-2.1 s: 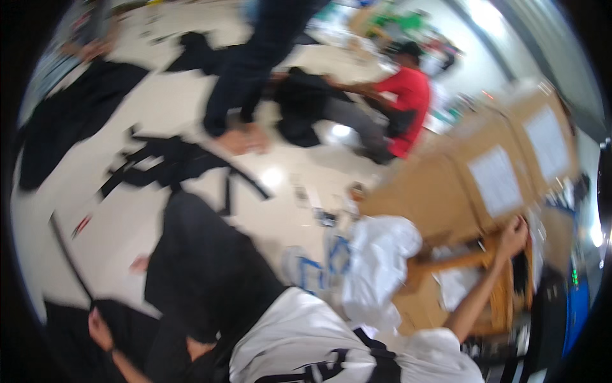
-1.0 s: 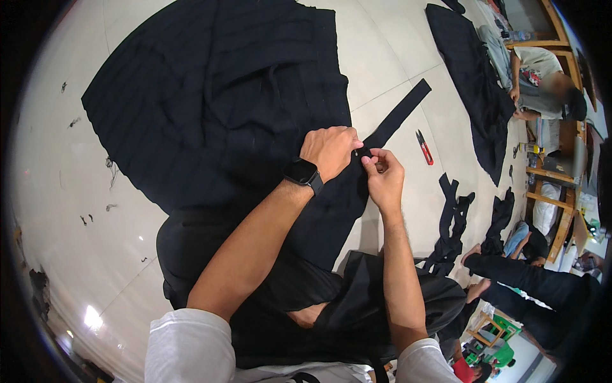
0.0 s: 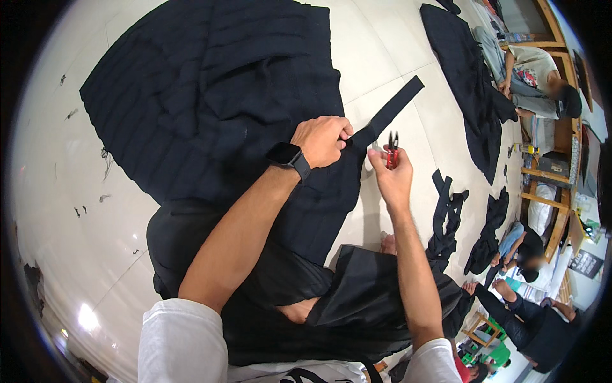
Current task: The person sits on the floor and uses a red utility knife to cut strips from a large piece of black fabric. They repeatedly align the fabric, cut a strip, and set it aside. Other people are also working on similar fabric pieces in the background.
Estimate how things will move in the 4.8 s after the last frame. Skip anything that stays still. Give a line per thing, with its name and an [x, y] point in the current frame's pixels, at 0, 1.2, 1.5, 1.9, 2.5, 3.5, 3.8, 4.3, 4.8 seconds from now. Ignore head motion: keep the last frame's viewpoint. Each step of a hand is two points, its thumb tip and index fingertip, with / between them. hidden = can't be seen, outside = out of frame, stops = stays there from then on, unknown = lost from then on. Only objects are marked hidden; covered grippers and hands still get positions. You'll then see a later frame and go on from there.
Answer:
long black fabric strip: [371, 130] [371, 131] [371, 132] [371, 133] [370, 135] [370, 128] [375, 119] [372, 127] [372, 121]
red thread snips: [393, 151] [381, 147] [380, 146] [376, 157] [364, 157] [414, 156] [415, 164] stops
left hand: [343, 142]/[345, 134] [351, 146]/[348, 143] [349, 141]/[346, 140] [347, 139]/[345, 140] [348, 138]/[345, 139] [75, 262]/[70, 253] [156, 147]/[150, 120] [343, 163]/[346, 126] unknown
right hand: [371, 151]/[383, 151] [368, 149]/[370, 152] [367, 148]/[367, 152] [378, 162]/[384, 153] [363, 159]/[368, 155] [409, 150]/[418, 148] [362, 128]/[377, 123] [358, 149]/[359, 145] [351, 152]/[351, 149]

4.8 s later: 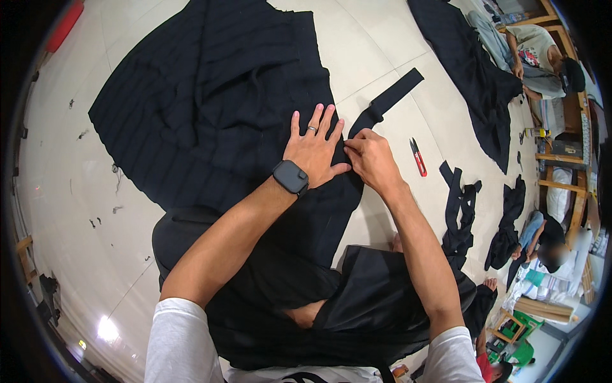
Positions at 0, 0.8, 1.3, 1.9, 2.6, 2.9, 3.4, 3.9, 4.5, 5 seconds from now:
long black fabric strip: [365, 123] [365, 123] [365, 123] [365, 123] [365, 123] [365, 123] [365, 123] [365, 123] [374, 160] [375, 161]
right hand: [350, 151]/[350, 148] [358, 135]/[361, 137] [361, 128]/[357, 129] [374, 114]/[375, 116] [383, 93]/[391, 99] [393, 70]/[383, 81] [359, 125]/[373, 134] [409, 74]/[410, 76] [367, 137]/[385, 150] [374, 102]/[373, 106]

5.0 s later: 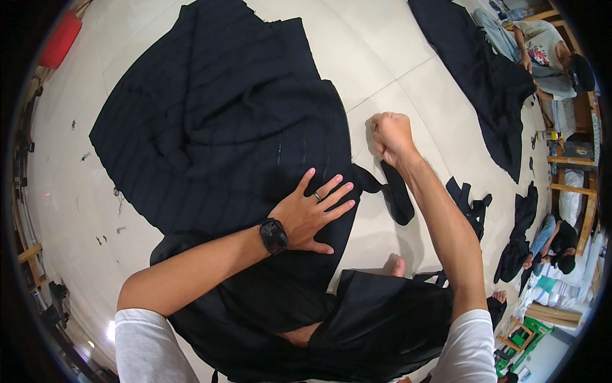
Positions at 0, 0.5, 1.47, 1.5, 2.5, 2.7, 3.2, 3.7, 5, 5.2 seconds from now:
large black pleated fabric: [228, 124] [228, 124] [228, 124] [231, 133] [239, 121] [235, 125] [238, 126] [241, 127] [240, 136] [240, 136]
long black thread: hidden hidden [364, 142] [365, 136] [386, 82] [361, 116] [359, 102] [378, 90] [371, 121] [365, 125]
left hand: [332, 255]/[351, 205] [331, 255]/[350, 205] [322, 255]/[351, 196] [321, 248]/[351, 189] [319, 239]/[324, 177] [308, 257]/[317, 189] unknown
right hand: [374, 118]/[372, 123] [376, 95]/[377, 93] [371, 132]/[382, 130] [373, 126]/[384, 123] [402, 54]/[393, 64] [373, 107]/[382, 109] [362, 90]/[373, 92] [402, 56]/[410, 58] [365, 136]/[386, 133] [369, 118]/[387, 117]

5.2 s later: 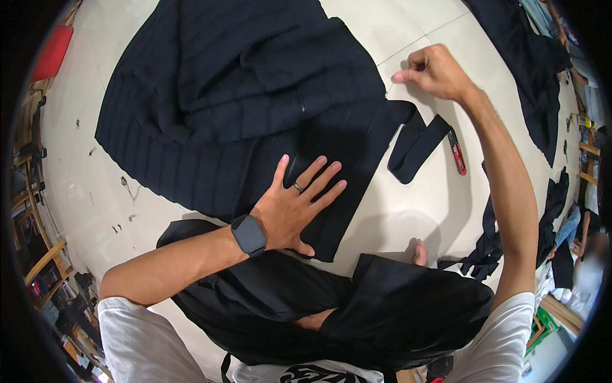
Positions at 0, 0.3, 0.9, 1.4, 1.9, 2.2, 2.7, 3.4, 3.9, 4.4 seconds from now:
long black thread: [391, 87] [403, 70] [421, 58] [508, 15] [414, 63] [420, 96] [423, 55] [454, 39] [444, 68] [392, 85]
right hand: [395, 80]/[417, 79] [416, 46]/[433, 47] [456, 5]/[475, 12] [532, 6]/outside [420, 58]/[406, 61] [406, 110]/[420, 111] [413, 65]/[424, 65] [460, 22]/[474, 32] [435, 81]/[455, 69] [391, 96]/[391, 94]

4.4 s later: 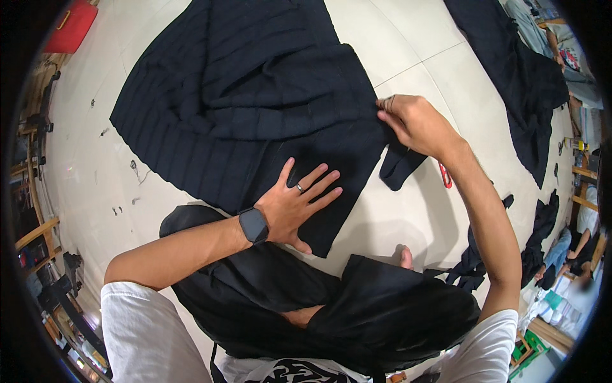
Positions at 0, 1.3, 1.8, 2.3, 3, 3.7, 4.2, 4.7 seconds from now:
long black thread: [388, 103] hidden hidden hidden [372, 276] [373, 280] [384, 301] [242, 235]
left hand: [308, 255]/[339, 192] [315, 256]/[348, 194] [315, 256]/[347, 192] [309, 251]/[347, 190] [362, 317]/[365, 306] [363, 305]/[364, 297] [377, 305]/[380, 302] [202, 215]/[208, 212]

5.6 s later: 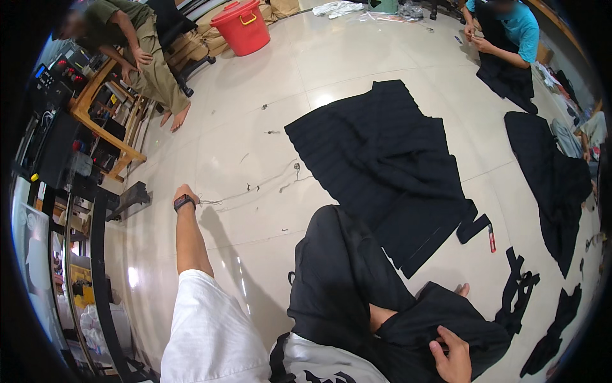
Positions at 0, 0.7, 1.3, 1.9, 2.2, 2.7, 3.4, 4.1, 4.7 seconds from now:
long black fabric strip: [468, 221] [468, 221] [464, 222] [462, 223] [462, 225] [470, 215] [466, 233] [464, 229] [478, 230]
long black thread: [234, 194] [281, 188] stops
left hand: [192, 198]/[188, 193] [231, 184]/[223, 163] [424, 233]/[430, 209] unknown
right hand: [436, 342]/[441, 330] [495, 325]/[497, 318] [414, 249]/[437, 224] [451, 239]/[462, 229] [470, 237]/[473, 234] [481, 207]/[479, 207] [465, 246]/[473, 248] [470, 228]/[469, 243] [486, 233]/[487, 246]

